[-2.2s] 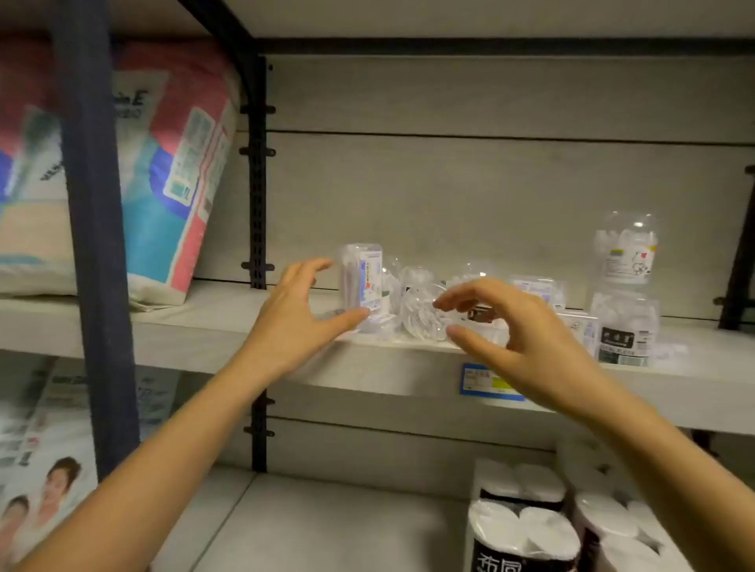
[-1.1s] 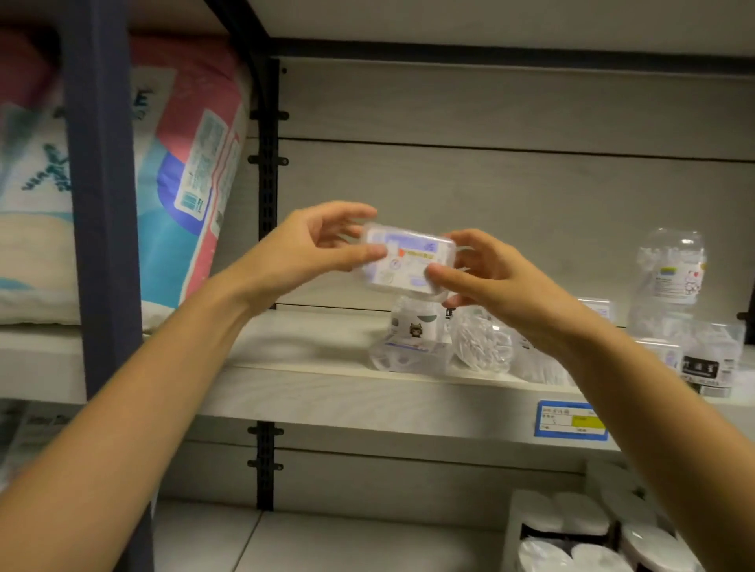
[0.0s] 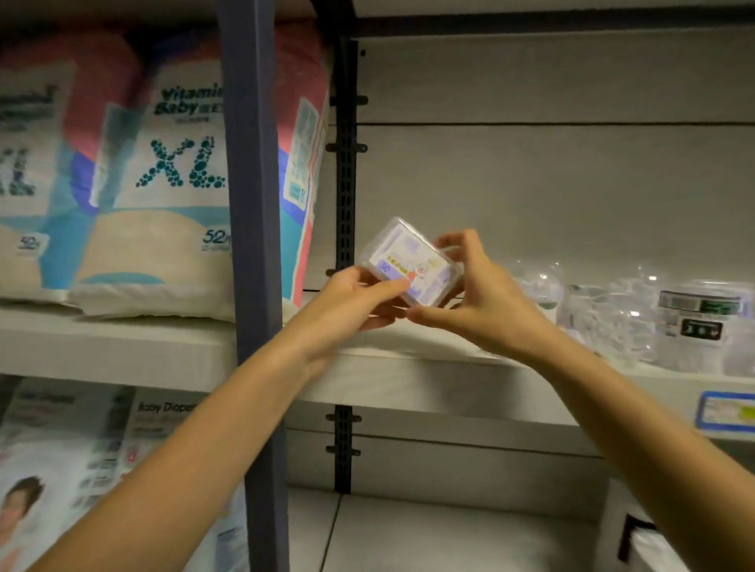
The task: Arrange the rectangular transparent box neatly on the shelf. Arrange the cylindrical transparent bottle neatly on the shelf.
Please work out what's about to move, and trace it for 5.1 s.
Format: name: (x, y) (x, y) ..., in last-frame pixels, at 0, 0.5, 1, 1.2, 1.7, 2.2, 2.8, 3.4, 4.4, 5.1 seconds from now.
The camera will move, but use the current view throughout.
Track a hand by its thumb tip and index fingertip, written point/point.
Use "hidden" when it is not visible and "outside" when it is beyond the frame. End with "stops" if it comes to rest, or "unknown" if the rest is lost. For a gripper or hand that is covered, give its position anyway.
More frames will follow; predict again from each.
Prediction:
clear rectangular floss box with purple label: (410, 264) (387, 316) (385, 335) stops
clear rectangular floss box with purple label: (535, 344) (535, 344) (535, 344) (535, 344) (534, 341) (564, 305) (390, 299) (396, 315) stops
clear domed bottle with green cartoon figure: (537, 289) (537, 289) (537, 289) (537, 289) (537, 289) (537, 289) (537, 289) (537, 289) (600, 270) outside
left hand: (410, 282)/(402, 278) (385, 332)/(382, 310) (431, 303)/(417, 261) (536, 329)/(512, 298) (537, 354)/(518, 317) (575, 339)/(546, 259) (381, 291)/(375, 271) (411, 301)/(374, 237) (586, 242)/(569, 238) outside
right hand: (402, 310)/(427, 239) (411, 330)/(395, 291) (474, 266)/(457, 250) (565, 311)/(544, 292) (563, 350)/(555, 305) (605, 345)/(620, 294) (405, 303)/(419, 278) (425, 327)/(426, 283) (646, 226)/(574, 211) outside

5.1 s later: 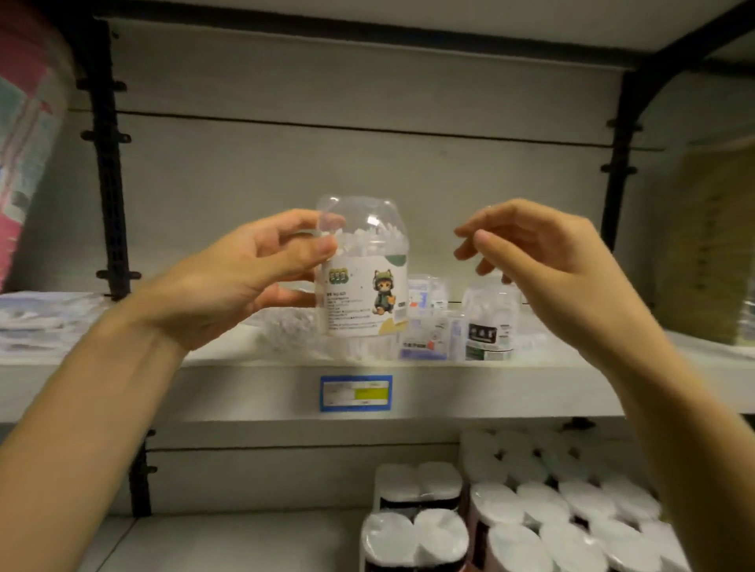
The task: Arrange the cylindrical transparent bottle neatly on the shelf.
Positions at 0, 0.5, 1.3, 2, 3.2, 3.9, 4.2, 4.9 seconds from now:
clear domed bottle with green cartoon figure: (362, 277) (591, 278) (634, 298) (588, 299) stops
clear domed bottle with white and red cartoon label: (502, 240) (502, 240) (502, 240) (502, 240) (501, 239) (585, 263) (655, 247) (677, 310)
left hand: (336, 244)/(358, 224) (577, 247)/(557, 226) (625, 286)/(616, 269) (590, 292)/(578, 265) (469, 237)/(481, 231) (590, 244)/(566, 249) (666, 233)/(616, 218) (604, 270)/(596, 254)
right hand: (471, 231)/(450, 225) (671, 236)/(640, 230) (641, 296)/(624, 245) (593, 285)/(583, 261) (489, 234)/(504, 215) (621, 228)/(560, 233) (695, 232)/(630, 202) (676, 296)/(653, 261)

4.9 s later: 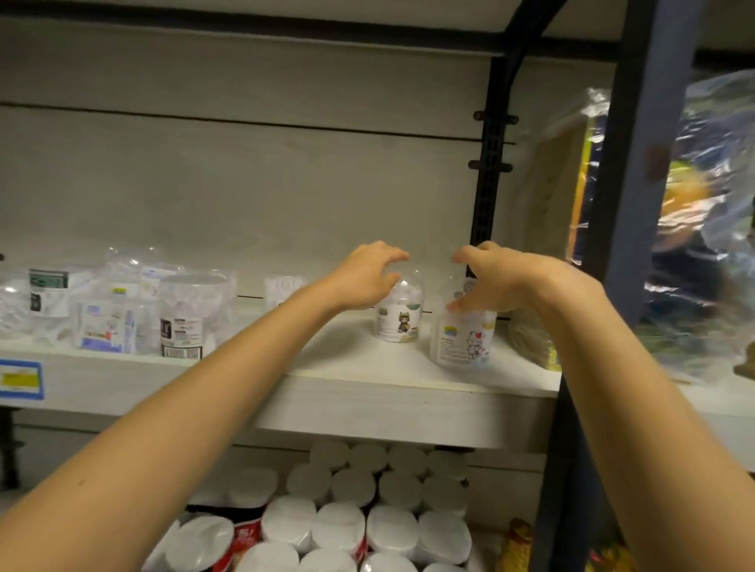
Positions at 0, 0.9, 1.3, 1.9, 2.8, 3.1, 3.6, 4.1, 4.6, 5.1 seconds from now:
clear domed bottle with white and red cartoon label: (464, 323) (452, 307) stops
round dental floss jar with black and green label: (285, 295) (285, 295) (285, 295) (286, 300) (231, 295) (236, 290) (117, 261) outside outside outside
round dental floss jar with black and green label: (192, 315) (192, 315) (192, 315) (192, 315) (194, 318) (157, 285) (42, 254) outside outside outside
left hand: (396, 273)/(405, 256) (387, 263)/(397, 244) (219, 252)/(221, 270) (121, 248)/(130, 255) (200, 295)/(228, 272) (166, 239)/(197, 244) (41, 202)/(97, 185) outside outside outside
right hand: (443, 306)/(452, 266) (431, 267)/(432, 240) (319, 305)/(317, 307) (268, 293)/(287, 269) (187, 260)/(259, 253) (192, 249)/(262, 247) (72, 215)/(164, 189) outside outside outside

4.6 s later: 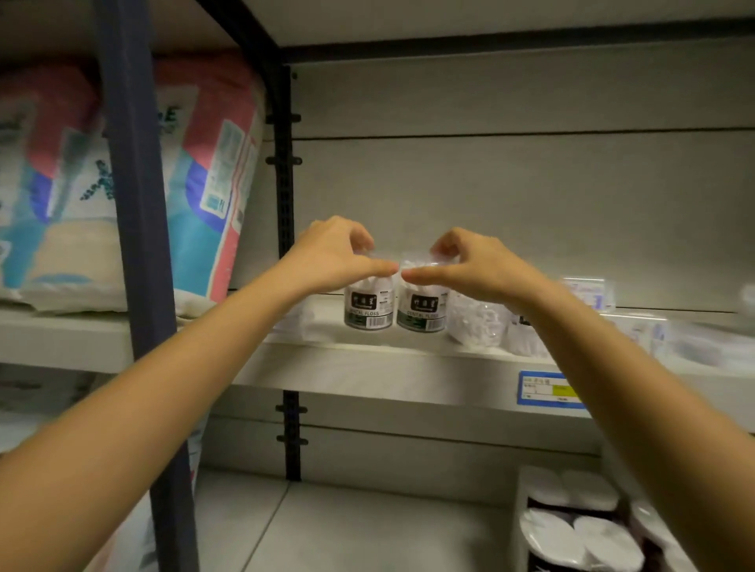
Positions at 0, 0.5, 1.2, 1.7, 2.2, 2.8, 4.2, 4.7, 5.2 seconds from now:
round dental floss jar with black and green label: (423, 296) (416, 314) (406, 296) stops
round dental floss jar with black and green label: (370, 294) (364, 313) (367, 295) stops
round dental floss jar with black and green label: (527, 333) (527, 333) (527, 333) (527, 333) (541, 318) (552, 291) (362, 305) (360, 299) (360, 299)
clear domed bottle with green cartoon figure: (478, 322) (478, 322) (478, 322) (478, 322) (478, 322) (478, 322) (478, 322) (478, 322) (468, 306)
left hand: (402, 266)/(377, 246) (381, 290)/(375, 263) (374, 279)/(376, 264) (402, 241)/(398, 230) (471, 288)/(474, 287) (543, 308)/(543, 285) (370, 288)/(361, 270) (371, 257)/(364, 247) (433, 305)/(433, 299)
right hand: (402, 271)/(428, 251) (406, 281)/(413, 252) (404, 275)/(406, 266) (462, 222)/(452, 216) (513, 291)/(529, 268) (602, 302)/(598, 232) (363, 292)/(369, 267) (406, 248)/(418, 232) (445, 314)/(477, 280)

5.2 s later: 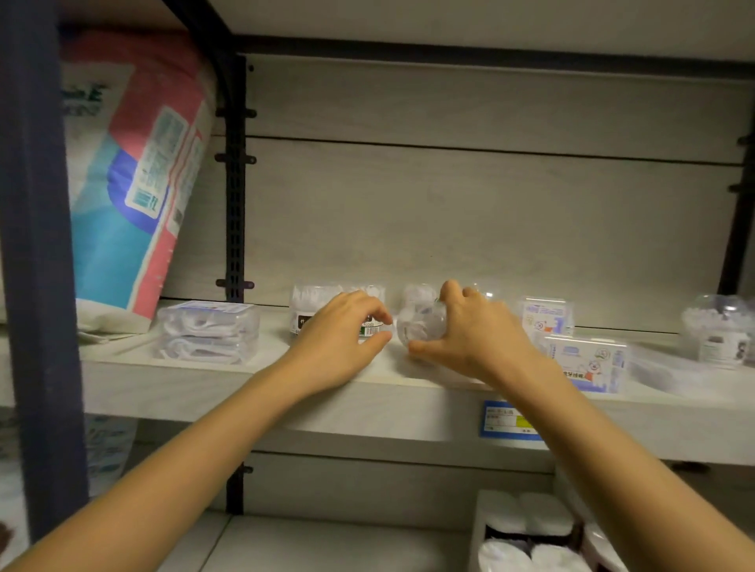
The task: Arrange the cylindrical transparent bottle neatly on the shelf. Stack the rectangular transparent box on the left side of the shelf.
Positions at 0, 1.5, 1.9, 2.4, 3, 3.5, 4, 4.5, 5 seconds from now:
clear domed bottle with green cartoon figure: (429, 327) outside outside outside outside stops
clear rectangular floss box with purple label: (584, 363) (584, 363) (584, 363) (584, 363) (584, 363) (584, 363) (579, 363) (552, 333) (470, 336)
left hand: (392, 326)/(393, 318) outside outside outside outside (664, 340)/(669, 348) (561, 353)/(546, 322) (526, 323)/(521, 313) (449, 329)/(444, 317)
right hand: (405, 336)/(439, 299) outside outside outside outside (736, 365)/(737, 364) (610, 361)/(592, 337) (601, 295)/(576, 298) (529, 308)/(521, 285)

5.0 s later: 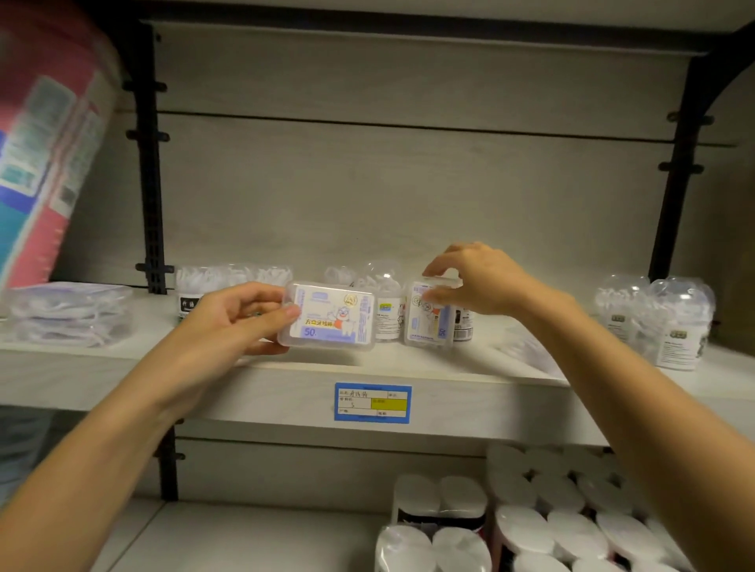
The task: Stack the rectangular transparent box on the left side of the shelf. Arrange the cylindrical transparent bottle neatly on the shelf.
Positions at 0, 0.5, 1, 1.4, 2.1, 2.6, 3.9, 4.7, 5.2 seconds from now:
clear rectangular floss box with purple label: (329, 316) (336, 321) (158, 362) outside (100, 269) stops
clear rectangular floss box with purple label: (432, 313) (457, 312) (329, 331) (142, 301) (176, 278) (109, 302) (121, 320) (66, 328) (66, 328)
left hand: (299, 308)/(307, 297) (299, 318)/(312, 304) (82, 371)/(110, 335) outside (34, 241)/(53, 261) outside outside/(5, 303) (53, 311)/(92, 317) (306, 247)/(315, 248)
right hand: (422, 289)/(422, 265) (485, 302)/(476, 307) (319, 332)/(343, 322) (26, 312)/(156, 298) (119, 264)/(165, 269) (29, 295)/(88, 279) (68, 300)/(107, 314) (187, 326)/(169, 328) (375, 228)/(364, 229)

